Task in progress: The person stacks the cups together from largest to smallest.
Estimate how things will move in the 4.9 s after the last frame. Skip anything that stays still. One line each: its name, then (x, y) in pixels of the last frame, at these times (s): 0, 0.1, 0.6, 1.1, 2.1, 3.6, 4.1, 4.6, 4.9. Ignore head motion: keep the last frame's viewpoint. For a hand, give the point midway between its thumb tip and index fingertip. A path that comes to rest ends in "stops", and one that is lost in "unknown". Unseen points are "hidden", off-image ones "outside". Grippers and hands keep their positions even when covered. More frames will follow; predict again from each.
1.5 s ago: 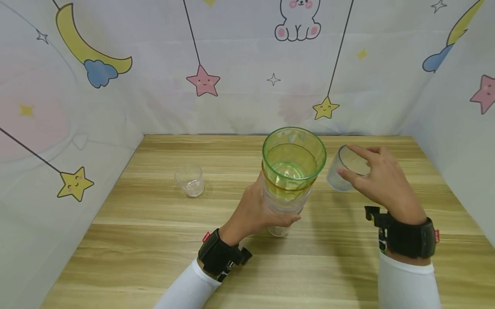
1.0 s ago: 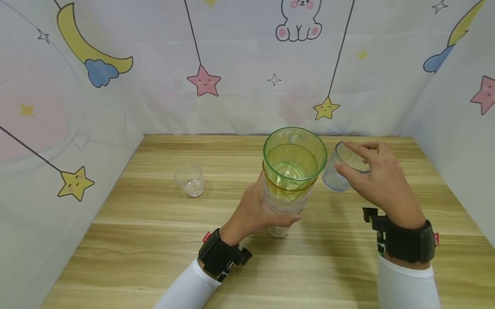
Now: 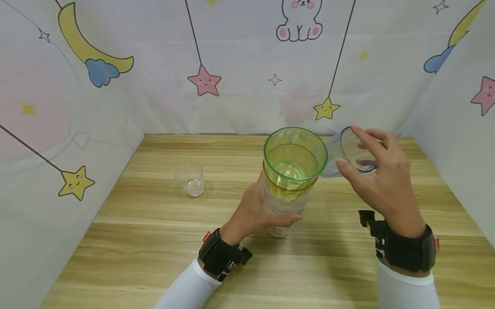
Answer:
translucent blue plastic cup: (346, 154) (347, 153) (352, 151) (359, 147) (372, 128) hidden hidden hidden (313, 134)
right hand: (339, 145) (340, 144) (347, 142) (355, 137) (372, 114) unknown

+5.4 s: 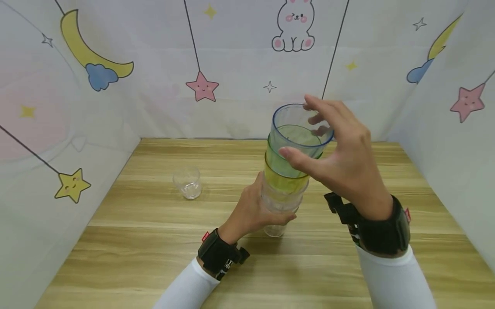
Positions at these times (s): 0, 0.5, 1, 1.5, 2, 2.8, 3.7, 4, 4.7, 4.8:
left hand: (280, 196) (281, 195) (282, 195) (274, 197) (253, 185) (215, 168) (192, 169) (190, 172) stops
right hand: (289, 126) (296, 127) (288, 144) (280, 162) (275, 183) (274, 192) (273, 197) stops

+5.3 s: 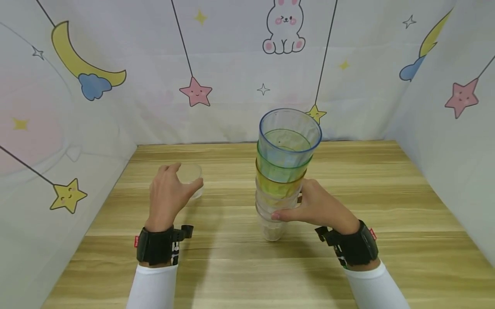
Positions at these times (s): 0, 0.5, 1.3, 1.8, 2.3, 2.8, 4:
small clear cup: (190, 179) (195, 173) (211, 166) (217, 152) (223, 125) (234, 95) hidden
left hand: (188, 171) (193, 165) (208, 159) (213, 142) (217, 109) (220, 83) (286, 130)

